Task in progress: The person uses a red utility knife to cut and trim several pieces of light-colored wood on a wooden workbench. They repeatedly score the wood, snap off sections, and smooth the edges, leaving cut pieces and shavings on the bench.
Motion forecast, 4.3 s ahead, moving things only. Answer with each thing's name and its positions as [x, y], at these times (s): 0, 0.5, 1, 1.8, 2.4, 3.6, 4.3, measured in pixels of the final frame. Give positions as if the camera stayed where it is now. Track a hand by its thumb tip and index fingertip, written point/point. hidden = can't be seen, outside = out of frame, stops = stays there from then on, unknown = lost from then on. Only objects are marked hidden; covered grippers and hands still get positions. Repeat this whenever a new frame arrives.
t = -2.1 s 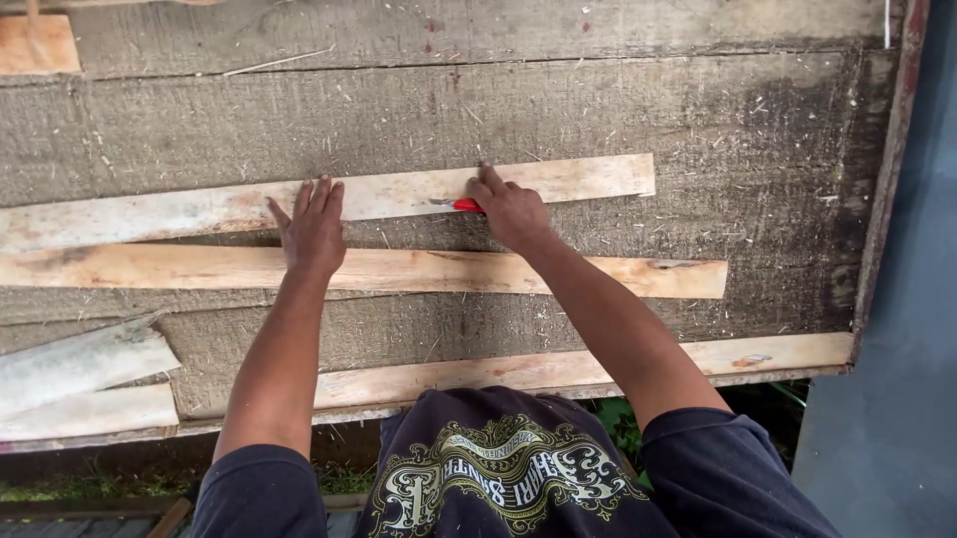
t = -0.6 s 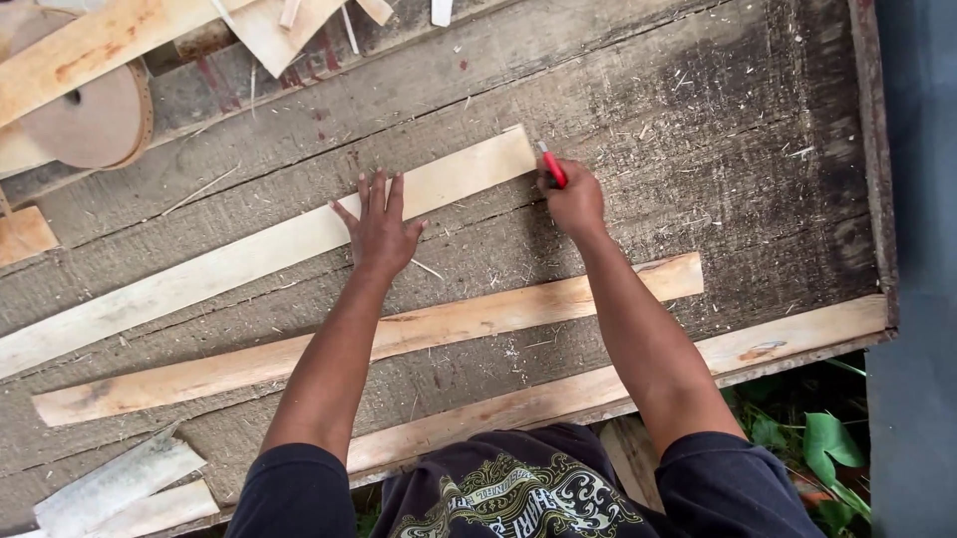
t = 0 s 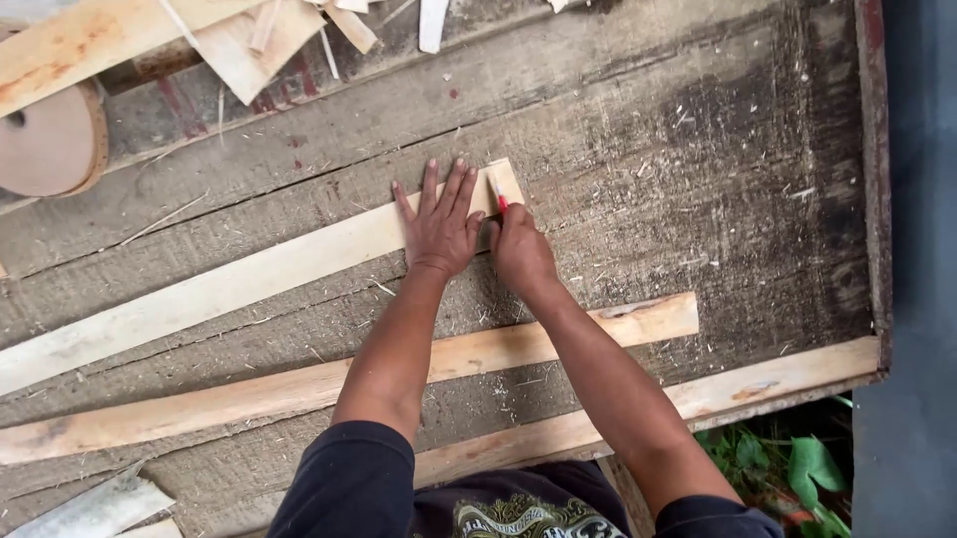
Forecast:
red utility knife: [502, 205] [495, 198] [508, 233] [498, 199] [512, 250] [506, 232] [497, 194]
long pale wood veneer strip: [224, 288] [236, 285] [249, 282] [246, 288] [242, 288] [228, 291] [217, 296]
right hand: [490, 223]/[507, 219] [490, 223]/[505, 222] [508, 261]/[518, 260] [491, 223]/[504, 221] [504, 281]/[518, 274] [501, 264]/[512, 259] [489, 216]/[502, 216]

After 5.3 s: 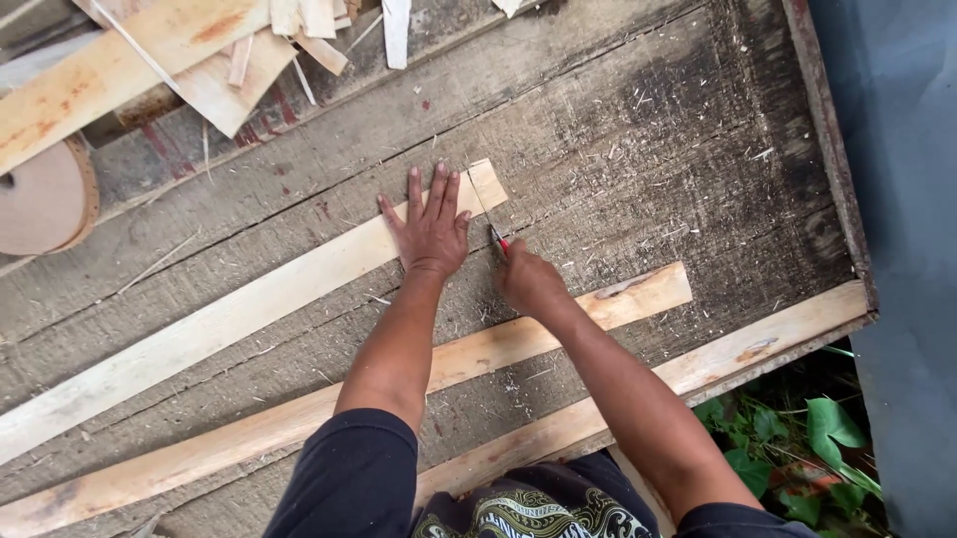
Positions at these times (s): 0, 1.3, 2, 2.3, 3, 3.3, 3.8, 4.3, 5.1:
red utility knife: [502, 245] [488, 27] [458, 185] [464, 204] [492, 211] [488, 219] [380, 304] [326, 316] [357, 298]
long pale wood veneer strip: [217, 323] [167, 344] [159, 357] [181, 357] [170, 390] [168, 388] [166, 406] [172, 406] [187, 398]
small wood veneer offcut: [487, 184] [451, 2] hidden hidden hidden hidden hidden hidden hidden
left hand: [466, 211]/[454, 172] [479, 212]/[466, 168] [340, 272]/[311, 244] [348, 276]/[324, 271] [294, 342]/[281, 322] [300, 342]/[283, 324] [257, 388]/[230, 355] [237, 386]/[210, 362] [221, 384]/[201, 382]
right hand: [498, 278]/[510, 271] [455, 21]/[466, 3] [465, 208]/[454, 171] [471, 207]/[465, 187] [478, 230]/[493, 213] [480, 237]/[489, 222] [387, 327]/[369, 285] [350, 326]/[317, 299] [353, 311]/[356, 291]

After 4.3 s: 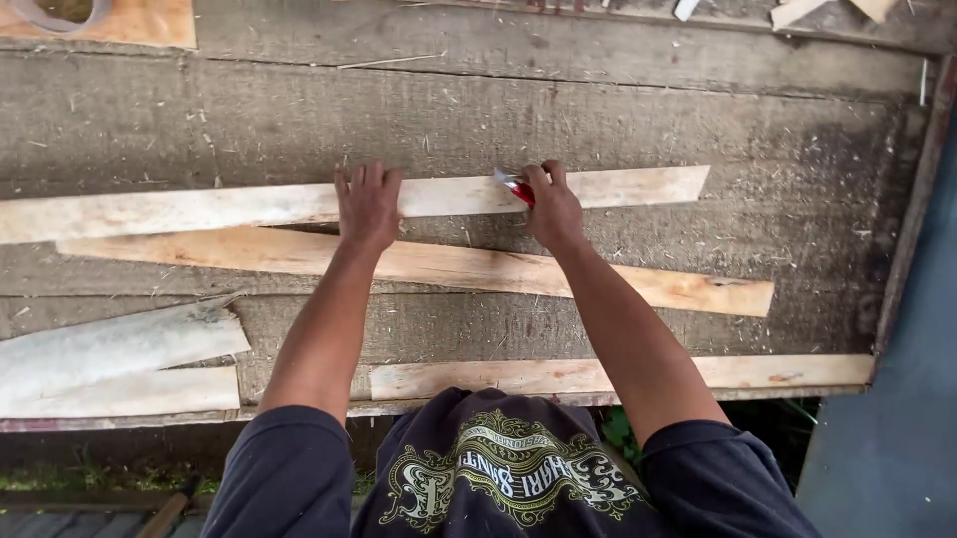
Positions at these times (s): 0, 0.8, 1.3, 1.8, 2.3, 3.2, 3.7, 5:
red utility knife: [520, 190] [558, 187] [525, 198] [597, 157] [662, 113] [680, 71] [699, 68] [764, 219]
long pale wood veneer strip: [344, 200] [350, 204] [377, 195] [518, 146] [591, 108] [611, 58] [629, 56] [648, 48]
left hand: [392, 215]/[394, 180] [390, 204]/[380, 193] [415, 186]/[413, 179] [529, 174]/[526, 125] [544, 150]/[556, 82] [533, 99]/[549, 64] [553, 91]/[570, 61] [661, 195]/[666, 155]
right hand: [532, 209]/[527, 171] [544, 198]/[560, 181] [526, 213]/[520, 169] [601, 174]/[603, 128] [662, 131]/[671, 92] [670, 86]/[681, 56] [692, 87]/[704, 55] [746, 223]/[767, 214]

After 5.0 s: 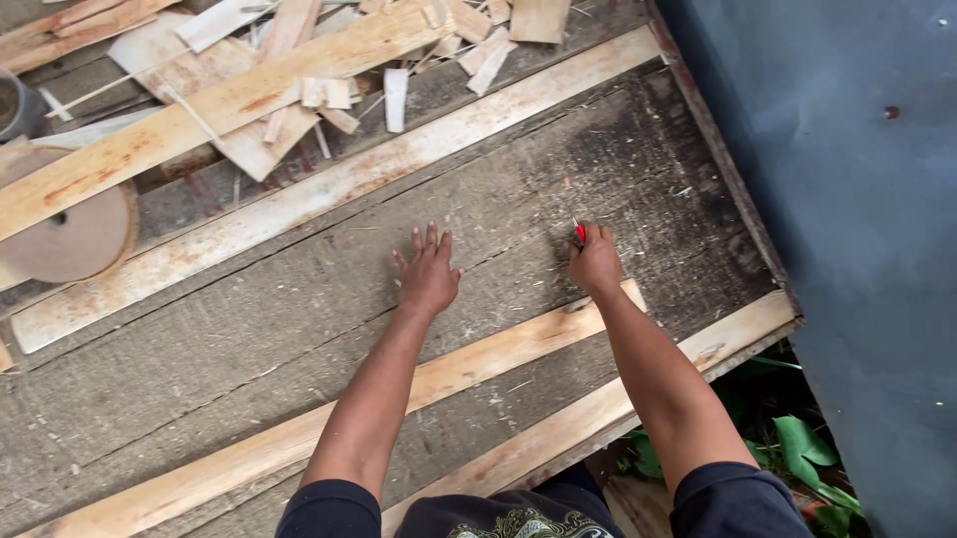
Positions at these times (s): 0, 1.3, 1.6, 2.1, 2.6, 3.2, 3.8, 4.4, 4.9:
red utility knife: [580, 233] [644, 71] [662, 72] [650, 63] [630, 76] [596, 105] [416, 261] [248, 274] [254, 273]
long pale wood veneer strip: [366, 172] [427, 148] [420, 153] [413, 161] [429, 154] [367, 170] stops
left hand: [460, 270]/[448, 235] [598, 127]/[576, 93] [593, 125]/[566, 94] [599, 126]/[567, 94] [619, 119]/[582, 85] [491, 202]/[454, 175] [329, 332]/[281, 313] [169, 327]/[130, 309] [171, 327]/[130, 307]
right hand: [567, 245]/[582, 227] [640, 79]/[652, 74] [653, 79]/[660, 74] [649, 75]/[659, 72] [629, 80]/[628, 52] [590, 113]/[595, 76] [408, 273]/[402, 232] [235, 283]/[230, 241] [244, 280]/[238, 240]

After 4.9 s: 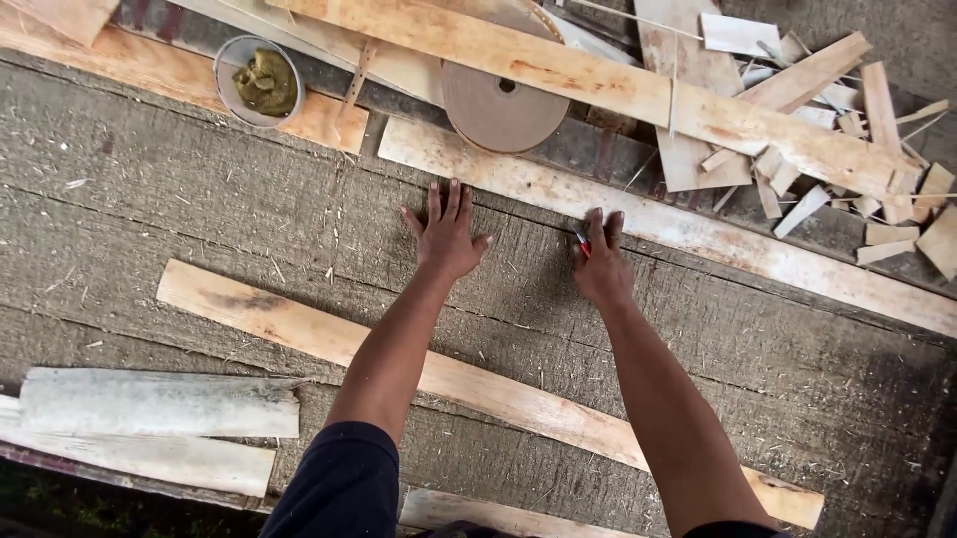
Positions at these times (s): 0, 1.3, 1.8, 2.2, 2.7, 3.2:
red utility knife: [585, 248] [539, 477] [529, 436] [490, 430] [464, 425] [451, 439]
left hand: [490, 234]/[468, 188] [435, 520]/[431, 473] [396, 469]/[404, 441] [333, 397]/[346, 389] [294, 435]/[304, 417] [272, 506]/[289, 482]
right hand: [574, 247]/[595, 212] [532, 489]/[549, 443] [517, 450]/[545, 423] [480, 445]/[494, 434] [447, 431]/[492, 417] [437, 448]/[484, 429]

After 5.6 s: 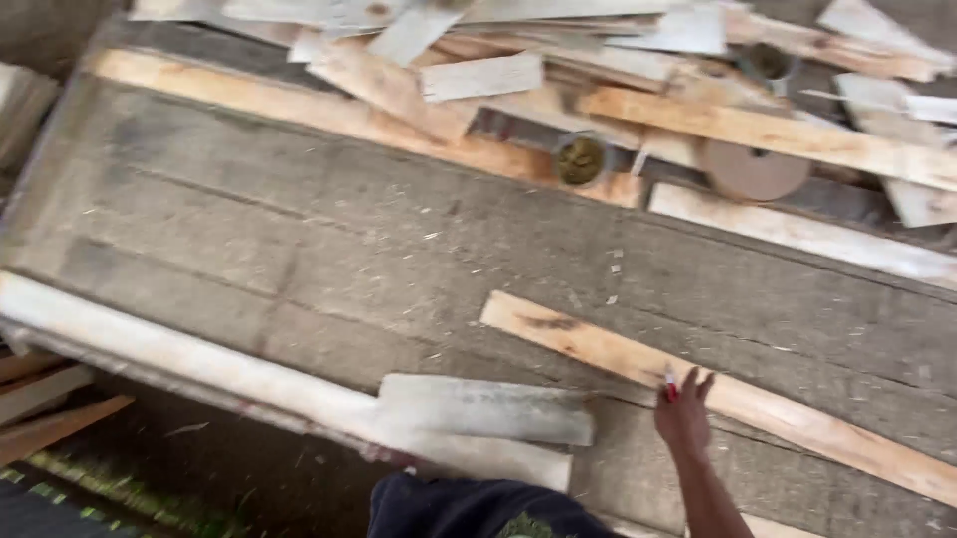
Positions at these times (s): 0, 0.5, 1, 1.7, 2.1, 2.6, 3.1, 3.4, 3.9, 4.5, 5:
red utility knife: [671, 390] [698, 331] [646, 268] [601, 217] [593, 226] [662, 230] [628, 189] [569, 174] [537, 184] [557, 237] [624, 308]
short white veneer rectangle: [481, 78] [481, 78] [481, 78] [476, 98] [476, 153] [472, 174] stops
clear plastic cup of olive putty: [580, 161] [580, 161] [580, 161] [580, 161] [580, 161] [573, 173] [543, 110] [537, 88] stops
short tan veneer piece with a dark knot: hidden hidden hidden hidden [436, 77] [436, 77] [436, 77] [436, 77] [435, 90] [457, 136] [588, 258]
right hand: [664, 389]/[698, 371] [690, 330]/[714, 306] [640, 267]/[660, 240] [587, 212]/[611, 188] [576, 223]/[585, 209] [654, 209]/[656, 209] [613, 169]/[614, 170] [548, 162]/[554, 168] [515, 178]/[519, 177] [541, 216]/[541, 220] [613, 285]/[611, 288]

